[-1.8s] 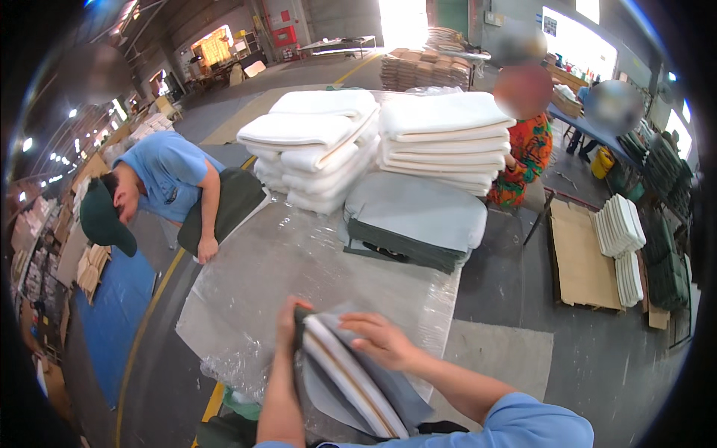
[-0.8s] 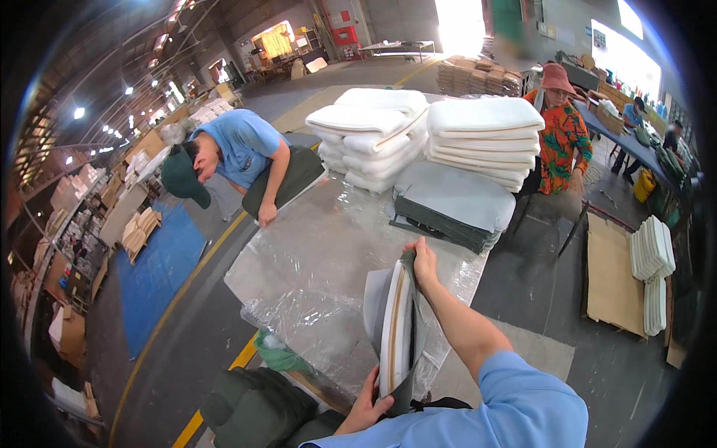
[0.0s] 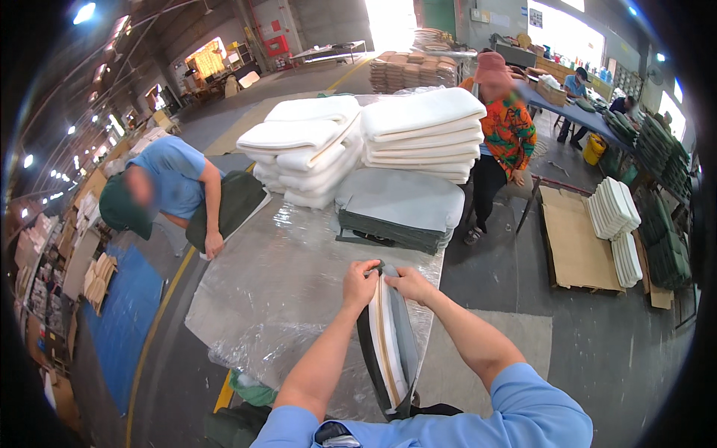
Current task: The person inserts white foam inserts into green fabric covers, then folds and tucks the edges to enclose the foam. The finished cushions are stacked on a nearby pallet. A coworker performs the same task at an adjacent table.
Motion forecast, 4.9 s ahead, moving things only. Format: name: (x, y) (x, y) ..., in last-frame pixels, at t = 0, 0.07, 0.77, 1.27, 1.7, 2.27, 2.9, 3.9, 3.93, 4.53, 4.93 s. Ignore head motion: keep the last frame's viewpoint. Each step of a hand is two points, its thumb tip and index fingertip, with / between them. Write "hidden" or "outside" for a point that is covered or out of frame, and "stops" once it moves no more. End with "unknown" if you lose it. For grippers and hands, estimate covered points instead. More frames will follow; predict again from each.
green fabric cushion with white foam insert: (387, 339) (387, 339) (385, 336) (381, 337) (379, 337) (373, 340) (382, 341) (365, 387) (367, 392) (385, 405) (387, 399)
left hand: (375, 273)/(376, 262) (378, 271)/(379, 260) (380, 266)/(378, 256) (377, 260)/(382, 264) (369, 270)/(375, 278) (359, 274)/(367, 280) (349, 376)/(354, 382) (265, 408)/(289, 408) (270, 412)/(293, 412) (346, 397)/(340, 390) (370, 379)/(360, 373)
right hand: (384, 279)/(387, 281) (388, 276)/(390, 273) (378, 255)/(381, 259) (372, 278)/(383, 285) (371, 294)/(383, 300) (359, 256)/(354, 259) (389, 262)/(390, 264) (449, 312)/(428, 332) (445, 319)/(428, 336) (396, 370)/(397, 361) (394, 359)/(397, 355)

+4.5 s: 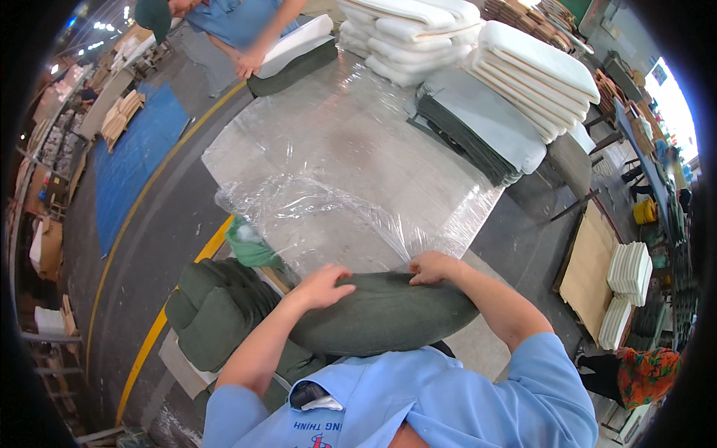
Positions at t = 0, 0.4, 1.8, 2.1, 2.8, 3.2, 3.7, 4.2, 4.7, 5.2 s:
green fabric cushion with white foam insert: (384, 314) (387, 308) (377, 302) (375, 302) (374, 310) (369, 311) (372, 313) (373, 233) (361, 244) (369, 239)
left hand: (351, 289)/(347, 279) (381, 279)/(372, 269) (367, 312)/(365, 299) (346, 294)/(338, 282) (330, 310)/(303, 319) (325, 301)/(306, 317) (320, 289)/(312, 307) (290, 147)/(297, 161) (299, 140)/(335, 153) (303, 140)/(342, 145)
right hand: (410, 281)/(413, 271) (414, 269)/(417, 265) (393, 312)/(387, 293) (403, 285)/(405, 269) (438, 292)/(451, 293) (438, 285)/(450, 288) (440, 280)/(441, 289) (459, 264)/(472, 246) (393, 256)/(386, 242) (339, 162)/(330, 151)

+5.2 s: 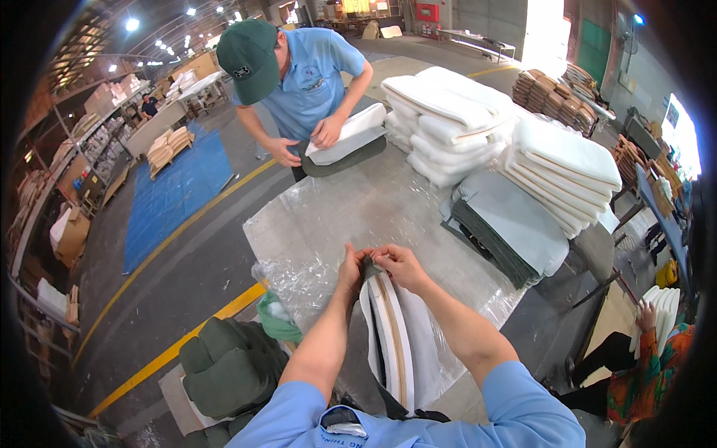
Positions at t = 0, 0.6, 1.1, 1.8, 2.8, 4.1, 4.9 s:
green fabric cushion with white foam insert: (392, 338) (388, 340) (397, 337) (414, 335) (393, 364) (404, 374) (423, 370)
left hand: (342, 239)/(377, 248) (379, 210)/(395, 234) (400, 217)/(420, 238) (393, 269)/(405, 267) (333, 365)/(330, 362) (323, 399)/(330, 402) (402, 368)/(391, 361)
right hand: (373, 267)/(366, 255) (353, 267)/(350, 269) (371, 271)/(368, 270) (410, 261)/(406, 265) (465, 357)/(457, 357) (475, 326)/(467, 325) (428, 334)/(431, 330)

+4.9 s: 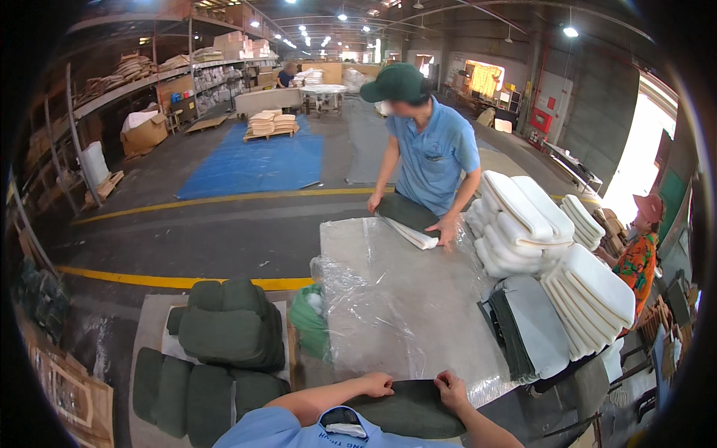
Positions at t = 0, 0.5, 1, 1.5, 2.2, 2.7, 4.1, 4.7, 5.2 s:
green fabric cushion with white foam insert: (412, 408) (400, 406) (396, 407) (400, 404) (388, 407) (385, 413) (417, 342) (378, 410) (383, 416)
left hand: (397, 396)/(391, 388) (371, 392)/(362, 387) (371, 378)/(361, 384) (370, 376)/(363, 373) (348, 379)/(346, 375) (359, 407)/(365, 401) (386, 327)/(384, 329) (371, 384)/(368, 382) (373, 384)/(364, 382)
right hand: (433, 381)/(437, 379) (439, 385)/(439, 389) (438, 379)/(434, 383) (429, 372)/(424, 379) (420, 384)/(420, 377) (401, 407)/(400, 401) (425, 383)/(435, 358) (450, 382)/(444, 377) (406, 382)/(407, 377)

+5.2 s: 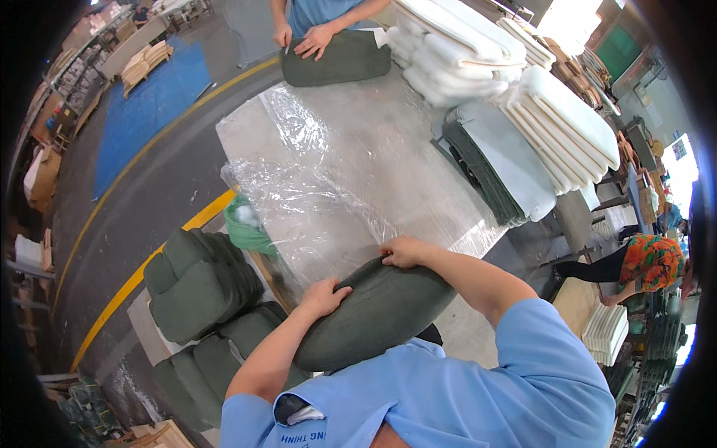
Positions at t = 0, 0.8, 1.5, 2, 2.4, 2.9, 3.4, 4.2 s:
green fabric cushion with white foam insert: (375, 314) (373, 312) (375, 318) (382, 318) (385, 323) (381, 320) (376, 245) (351, 270)
left hand: (347, 284)/(339, 284) (345, 302)/(344, 298) (346, 311)/(338, 293) (333, 336)/(289, 322) (322, 323)/(295, 329) (298, 302)/(299, 313) (266, 152)/(278, 161) (269, 167)/(302, 161)
right hand: (382, 265)/(381, 257) (386, 297)/(381, 283) (383, 294)/(381, 275) (418, 286)/(445, 264) (413, 270)/(439, 270) (419, 249)/(436, 259) (474, 294)/(455, 293) (305, 198)/(288, 182)

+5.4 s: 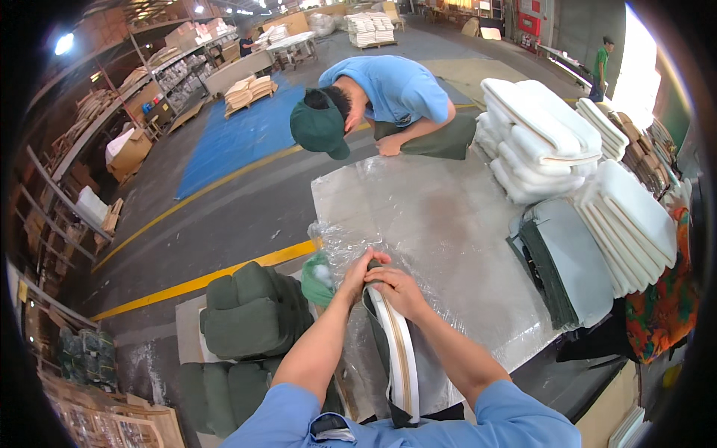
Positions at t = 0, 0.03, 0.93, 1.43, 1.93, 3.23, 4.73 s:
green fabric cushion with white foam insert: (394, 345) (396, 345) (406, 368) (414, 361) (417, 372) (418, 385) (418, 371)
left hand: (358, 238)/(379, 244) (362, 241)/(383, 249) (307, 359)/(315, 360) (317, 351)/(322, 338) (328, 353)/(341, 361) (367, 369)/(370, 358) (327, 344)/(347, 338)
right hand: (375, 288)/(369, 277) (380, 290)/(372, 275) (491, 350)/(487, 338) (506, 346)/(502, 331) (495, 348)/(489, 344) (461, 361)/(464, 346) (519, 322)/(498, 332)

